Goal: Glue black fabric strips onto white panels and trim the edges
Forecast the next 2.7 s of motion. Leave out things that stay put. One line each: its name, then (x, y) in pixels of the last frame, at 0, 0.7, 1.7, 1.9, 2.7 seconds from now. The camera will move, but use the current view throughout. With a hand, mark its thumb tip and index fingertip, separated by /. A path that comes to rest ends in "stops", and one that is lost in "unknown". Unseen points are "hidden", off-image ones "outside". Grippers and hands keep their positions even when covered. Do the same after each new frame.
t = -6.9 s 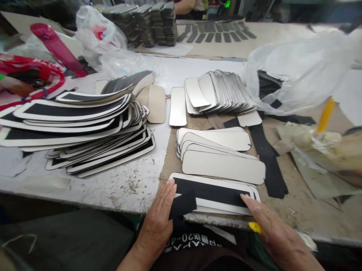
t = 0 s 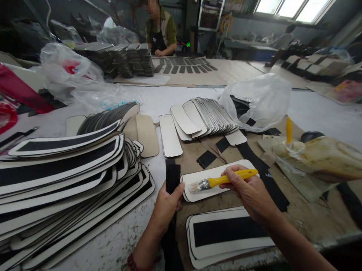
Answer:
yellow-handled glue brush: (224, 180) (237, 182) (279, 174) (259, 183) (248, 182)
right hand: (228, 170)/(226, 174) (237, 174)/(237, 177) (270, 172)/(268, 172) (251, 179)/(250, 181) (247, 177)/(245, 180)

